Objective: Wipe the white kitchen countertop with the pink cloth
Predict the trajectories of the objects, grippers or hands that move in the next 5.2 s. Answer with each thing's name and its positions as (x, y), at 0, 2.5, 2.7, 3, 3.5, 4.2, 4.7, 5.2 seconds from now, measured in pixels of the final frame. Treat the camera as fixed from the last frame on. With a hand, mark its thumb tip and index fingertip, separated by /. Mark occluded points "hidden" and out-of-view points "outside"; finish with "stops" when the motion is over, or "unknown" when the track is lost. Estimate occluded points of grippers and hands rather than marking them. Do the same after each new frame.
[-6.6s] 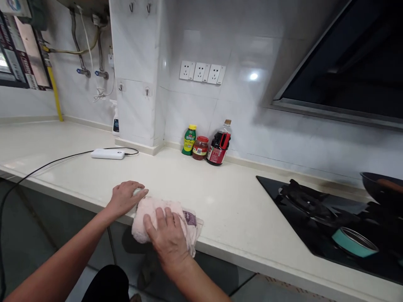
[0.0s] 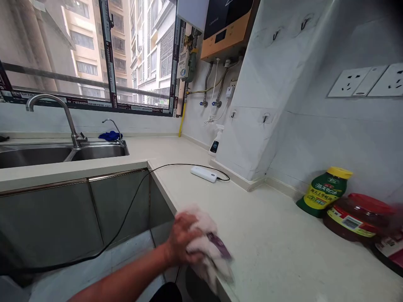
pink cloth with purple patch: (207, 243) hidden hidden hidden outside outside hidden hidden

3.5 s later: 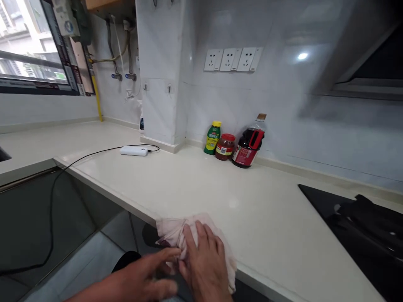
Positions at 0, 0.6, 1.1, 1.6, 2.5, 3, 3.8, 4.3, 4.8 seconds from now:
pink cloth with purple patch: (196, 245) (204, 248) outside outside (346, 283) (309, 250) (243, 178) (203, 190) (202, 203)
left hand: (174, 273)/(180, 259) (164, 196)/(163, 194) (164, 194)/(164, 191) (167, 195)/(165, 191) (164, 193)/(162, 192) (163, 195)/(163, 192) (161, 193)/(161, 192) (157, 186)/(157, 189) (159, 188)/(159, 190)
right hand: (180, 257)/(185, 228) (200, 254)/(194, 238) outside outside (358, 274)/(397, 271) (299, 247)/(317, 235) (238, 175)/(248, 172) (205, 194)/(206, 189) unknown

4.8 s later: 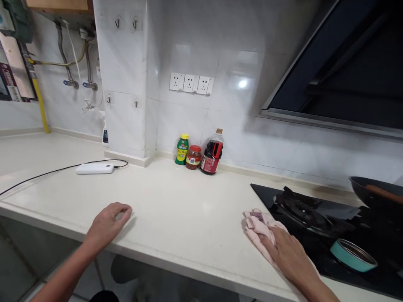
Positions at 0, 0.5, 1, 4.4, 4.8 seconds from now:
pink cloth with purple patch: (177, 218) (177, 238) (259, 279) hidden (177, 178)

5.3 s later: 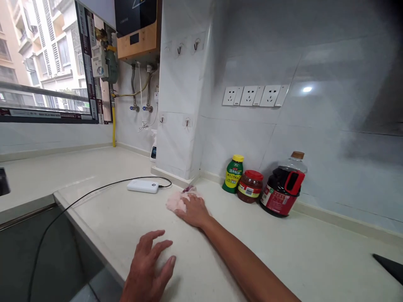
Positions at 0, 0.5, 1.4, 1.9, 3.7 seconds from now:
pink cloth with purple patch: (181, 200) (196, 214) (180, 267) (310, 267) outside
left hand: (168, 258)/(171, 246) (167, 253)/(170, 240) (163, 251)/(170, 240) (167, 250)/(170, 245) outside
right hand: (174, 211)/(180, 200) (197, 225)/(199, 216) outside/(168, 274) (311, 279)/(310, 264) unknown

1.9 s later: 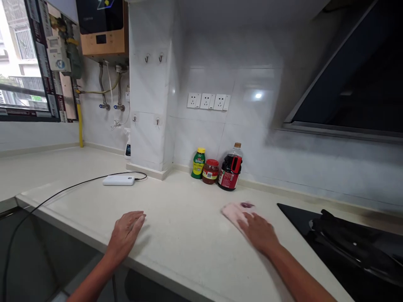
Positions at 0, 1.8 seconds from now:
pink cloth with purple patch: (241, 216) (209, 270)
left hand: (143, 218)/(146, 217) outside/(245, 297)

